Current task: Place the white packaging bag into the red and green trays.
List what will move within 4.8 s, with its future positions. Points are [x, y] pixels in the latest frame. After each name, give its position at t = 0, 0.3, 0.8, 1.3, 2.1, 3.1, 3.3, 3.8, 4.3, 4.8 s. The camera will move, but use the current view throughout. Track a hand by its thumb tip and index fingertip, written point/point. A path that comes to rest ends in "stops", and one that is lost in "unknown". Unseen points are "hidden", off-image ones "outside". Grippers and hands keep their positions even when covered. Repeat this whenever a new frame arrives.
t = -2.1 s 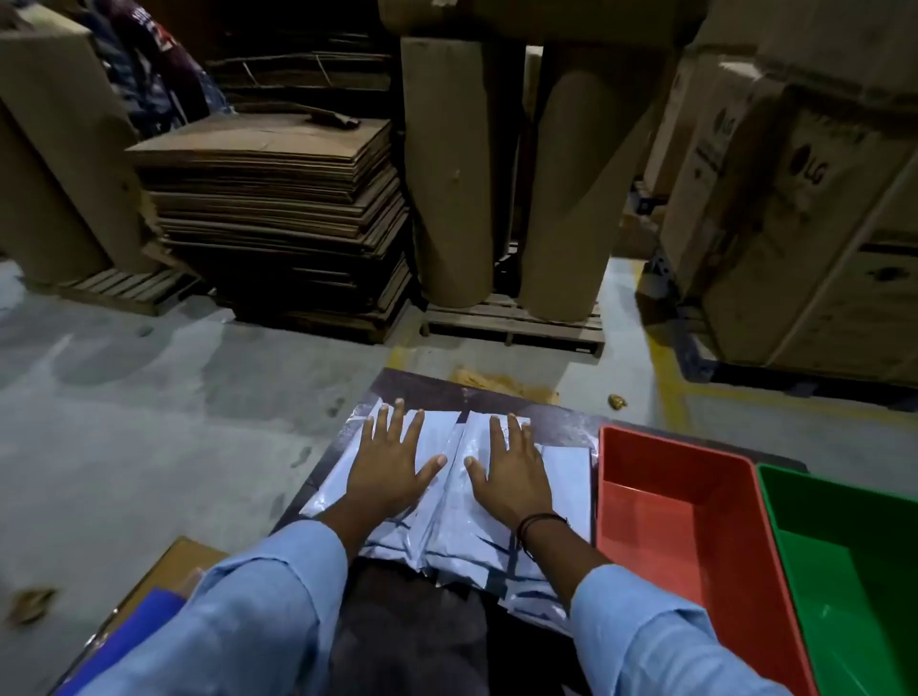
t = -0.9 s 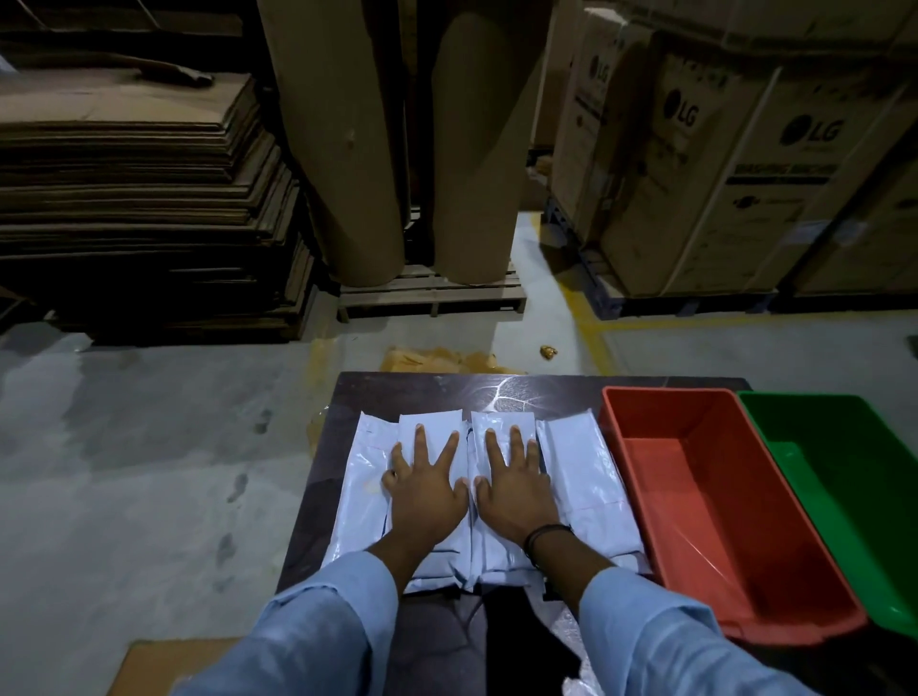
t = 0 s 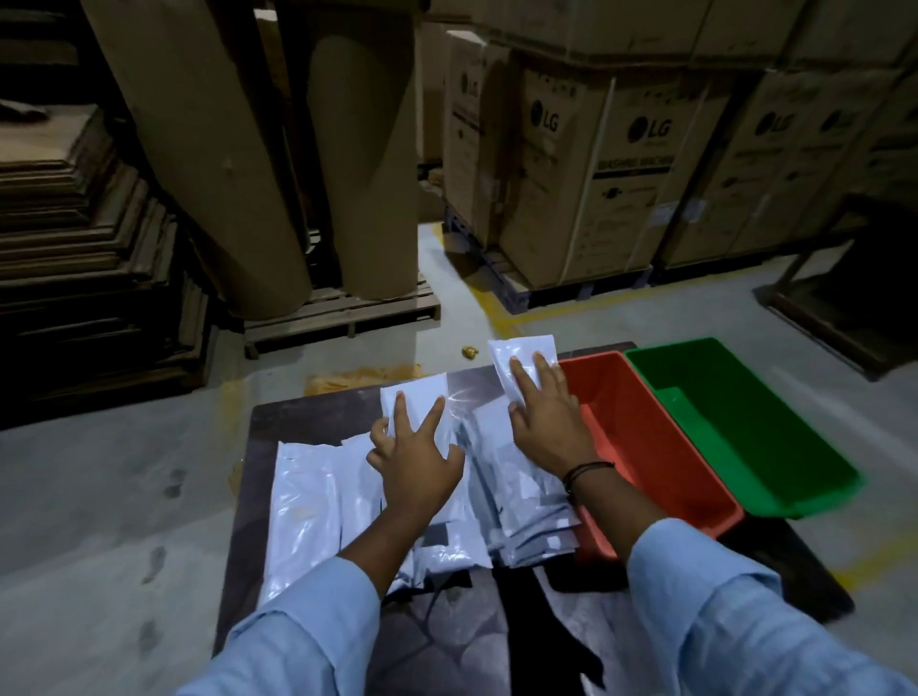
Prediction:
white packaging bag: [535, 413] [632, 438] [617, 457] [604, 470] [614, 472] stops
white packaging bag: [427, 466] [495, 453] [545, 451] [537, 454] [613, 449] [586, 478] stops
left hand: [455, 446]/[443, 402] [519, 446]/[507, 400] [571, 440]/[544, 405] [558, 449]/[535, 408] [634, 443]/[612, 400] [587, 472]/[564, 442] [594, 456]/[573, 424] [543, 420]/[530, 385] [406, 460]/[392, 430] [369, 489]/[346, 464]
right hand: [524, 405]/[524, 359] [613, 432]/[611, 385] [603, 449]/[595, 415] [588, 474]/[590, 431] [649, 365]/[646, 345] [644, 408]/[633, 389] [642, 409]/[633, 388] [608, 406]/[598, 381] [494, 443]/[491, 410] [412, 484]/[420, 442]

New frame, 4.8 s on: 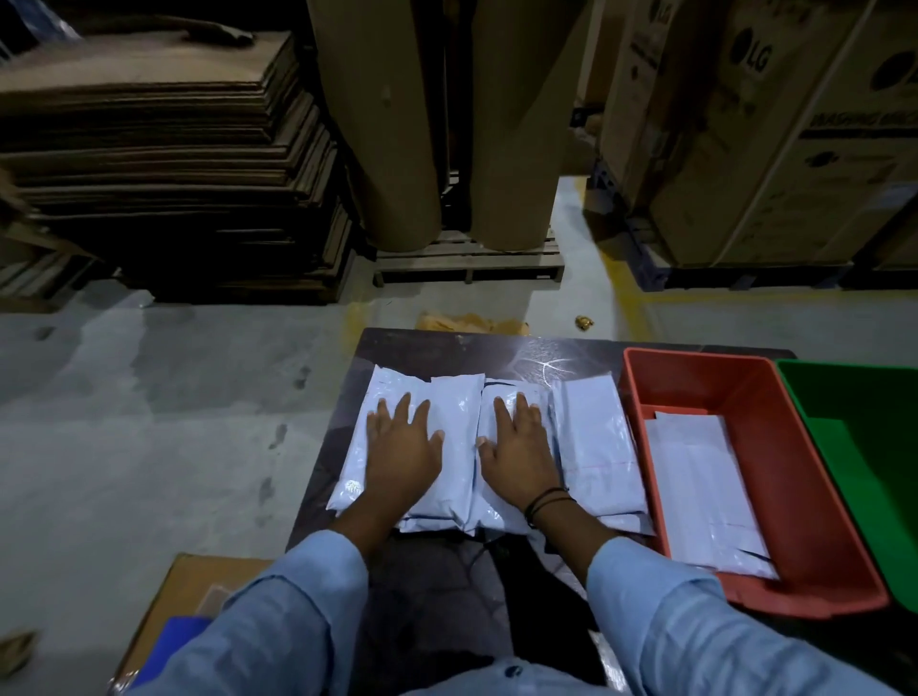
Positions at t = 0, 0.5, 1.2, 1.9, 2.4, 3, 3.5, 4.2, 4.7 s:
white packaging bag: [509, 456] [518, 457] [602, 407] [826, 457] outside [880, 503] stops
white packaging bag: [445, 448] [453, 450] [508, 406] [687, 437] [846, 460] [879, 450] outside [842, 496] [845, 511]
left hand: [442, 430]/[428, 401] [473, 445]/[456, 401] [513, 406]/[506, 361] [695, 435]/[684, 383] [851, 461]/[825, 409] [875, 451]/[850, 396] outside/[902, 409] [861, 500]/[819, 454] [904, 481]/[857, 434]
right hand: [484, 438]/[502, 400] [500, 458]/[511, 408] [603, 401]/[608, 358] [819, 460]/[806, 400] [911, 499]/[886, 443] [848, 511]/[851, 455] outside outside outside

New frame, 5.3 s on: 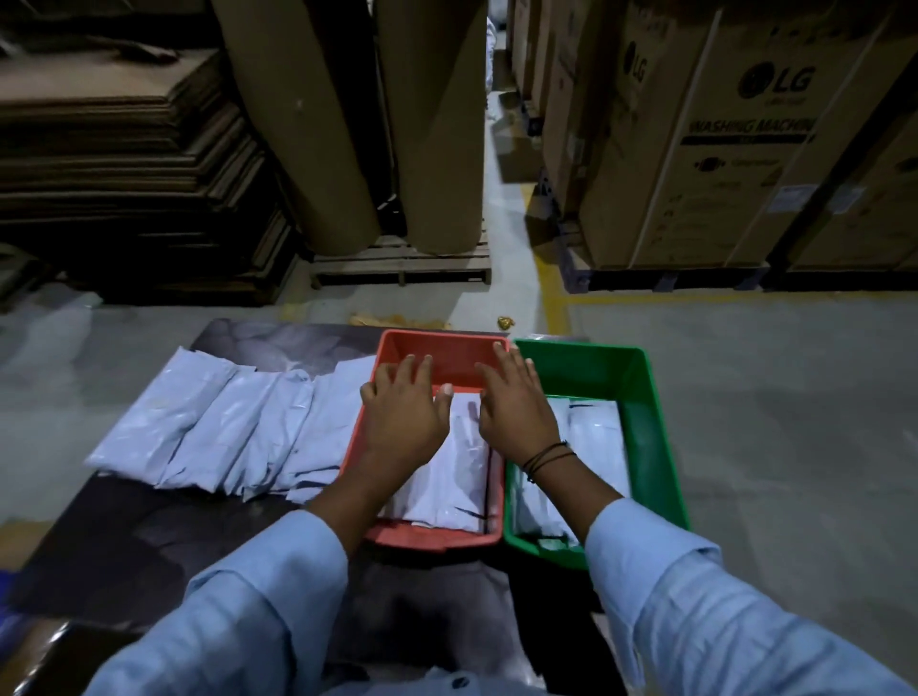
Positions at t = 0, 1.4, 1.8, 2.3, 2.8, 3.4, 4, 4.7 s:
white packaging bag: [327, 423] [327, 423] [327, 423] [329, 426] [312, 427] [320, 395] [448, 451] [459, 454]
white packaging bag: [161, 413] [161, 413] [161, 413] [173, 418] [175, 405] [242, 382] [369, 392] [380, 409]
left hand: [444, 387]/[422, 362] [214, 413]/[216, 397] [208, 412]/[209, 396] [196, 421]/[179, 383] [163, 406]/[171, 367] [243, 375]/[244, 338] [377, 394]/[375, 352] [392, 406]/[385, 366]
right hand: [487, 402]/[483, 369] [307, 425]/[338, 392] [308, 423]/[327, 380] [291, 432]/[316, 391] [285, 421]/[305, 379] [296, 392]/[320, 343] [426, 442]/[446, 401] [427, 448]/[456, 412]

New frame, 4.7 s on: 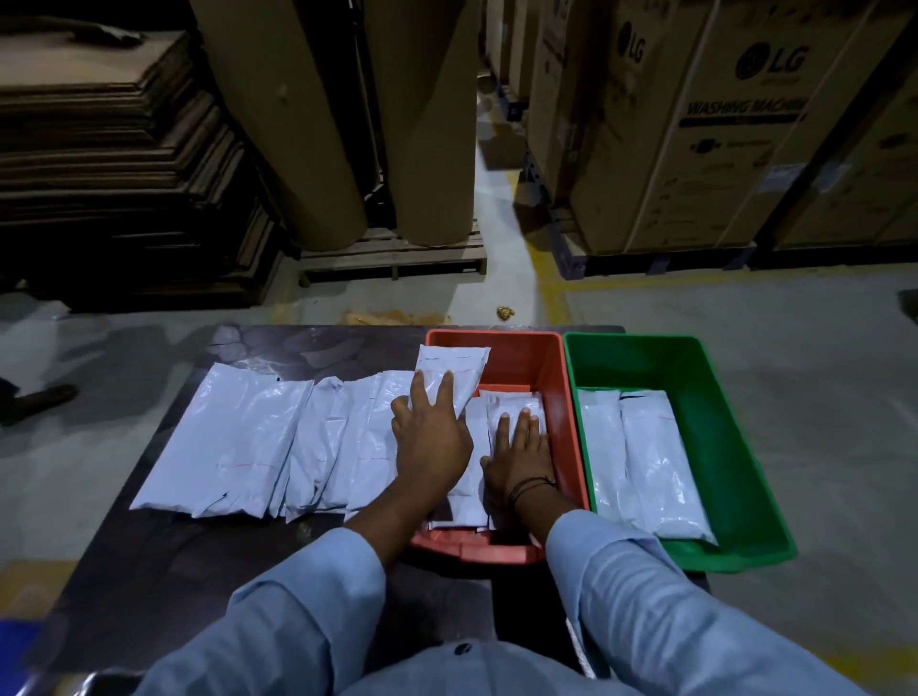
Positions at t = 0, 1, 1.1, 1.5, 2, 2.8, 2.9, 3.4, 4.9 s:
white packaging bag: [445, 416] [471, 462] [470, 462] [471, 463] [467, 458] [466, 466] stops
white packaging bag: [380, 438] [380, 438] [380, 438] [380, 438] [380, 438] [380, 438] [380, 438] [380, 438] [337, 417]
left hand: [458, 412]/[445, 370] [497, 461]/[472, 418] [496, 462]/[472, 420] [498, 463]/[473, 422] [486, 478]/[464, 443] [380, 401]/[383, 350] [330, 401]/[336, 350] [233, 432]/[232, 398] [280, 448]/[276, 413]
right hand: [485, 452]/[509, 413] [533, 431]/[522, 382] [532, 433]/[519, 385] [527, 432]/[517, 388] [512, 426]/[513, 395] [449, 380]/[450, 342] [416, 379]/[415, 339] [342, 414]/[353, 373] [338, 389]/[361, 356]

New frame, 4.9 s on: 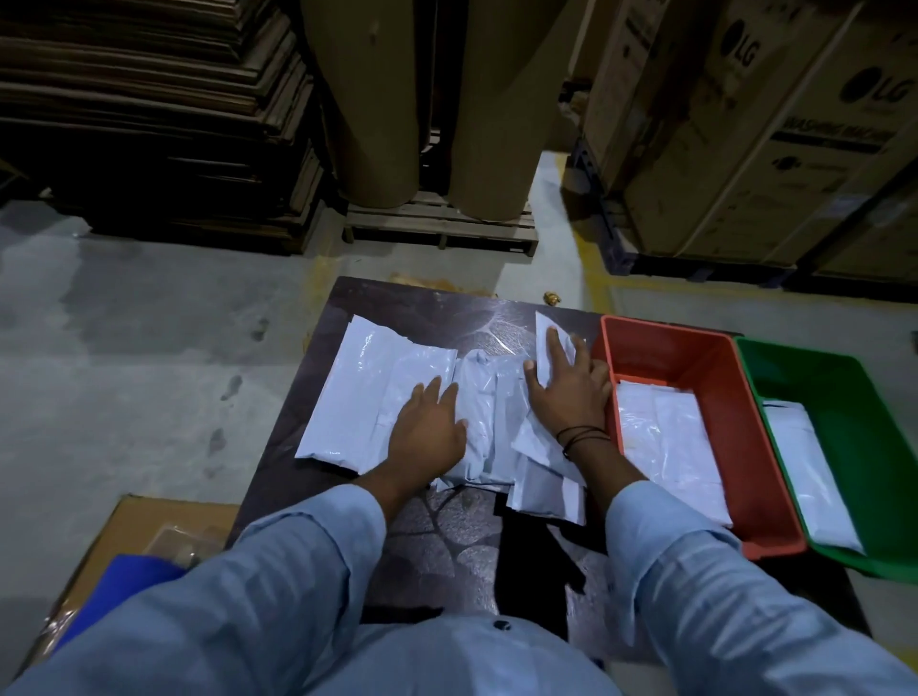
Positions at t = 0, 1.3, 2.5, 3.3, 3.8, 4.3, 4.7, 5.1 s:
white packaging bag: [552, 395] [617, 382] [849, 477] [859, 487] [845, 481] stops
crumpled white packaging bag: [473, 413] [517, 380] [830, 431] [846, 441] [793, 469] [795, 471] stops
left hand: [464, 417]/[451, 380] [541, 379]/[521, 326] [841, 438]/[822, 380] [856, 451]/[836, 390] [814, 470]/[790, 418] [823, 464]/[789, 415] [826, 414]/[780, 362] [649, 378]/[611, 338]
right hand: [531, 365]/[552, 334] [588, 356]/[613, 316] [805, 464]/[815, 422] [817, 440]/[820, 410] [848, 424]/[841, 394] [847, 422]/[839, 388] [825, 380]/[816, 342] [706, 364]/[700, 325]

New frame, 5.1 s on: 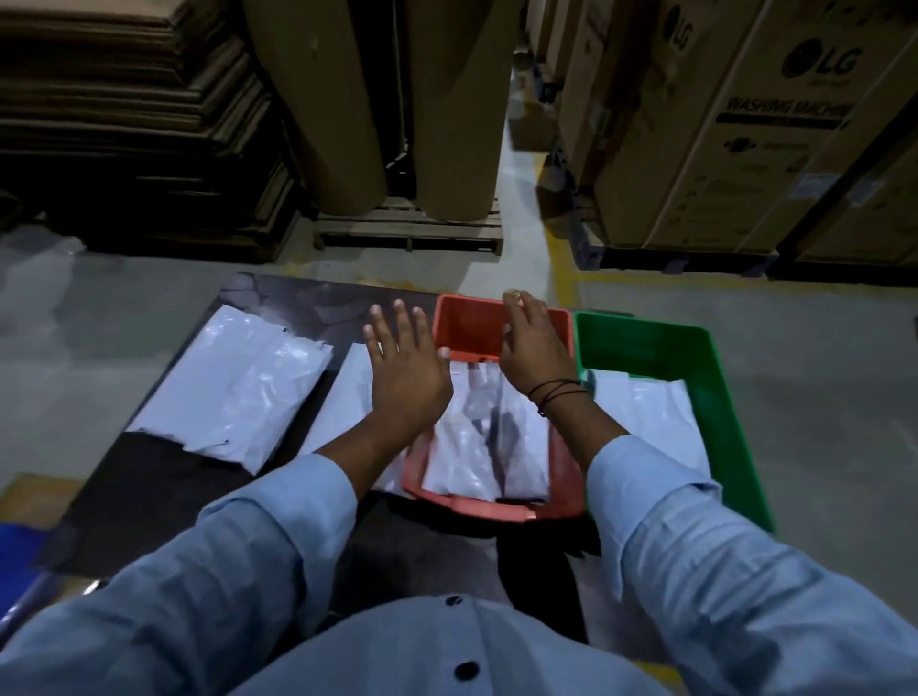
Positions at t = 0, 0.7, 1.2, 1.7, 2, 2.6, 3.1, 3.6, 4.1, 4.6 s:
white packaging bag bundle: [384, 445] [384, 445] [367, 423] [347, 374] [342, 353] [438, 353] [453, 381] [424, 387] [365, 353] [344, 374]
white packaging bag: [273, 399] [273, 399] [268, 406] [274, 408] [267, 399] [335, 373] [360, 372] [342, 378] [304, 368] [263, 372]
left hand: [434, 347]/[406, 311] [292, 367]/[279, 338] [295, 423]/[278, 372] [284, 434]/[278, 388] [280, 403]/[275, 364] [353, 373]/[348, 327] [376, 371]/[362, 329] [360, 374]/[342, 334] [319, 360]/[301, 324] [283, 362]/[267, 327]
right hand: [505, 334]/[504, 297] [367, 361]/[390, 330] [354, 415]/[379, 380] [354, 362]/[365, 329] [353, 346]/[365, 314] [463, 326]/[485, 304] [482, 342]/[479, 322] [433, 360]/[454, 346] [374, 358]/[378, 311] [357, 346]/[373, 322]

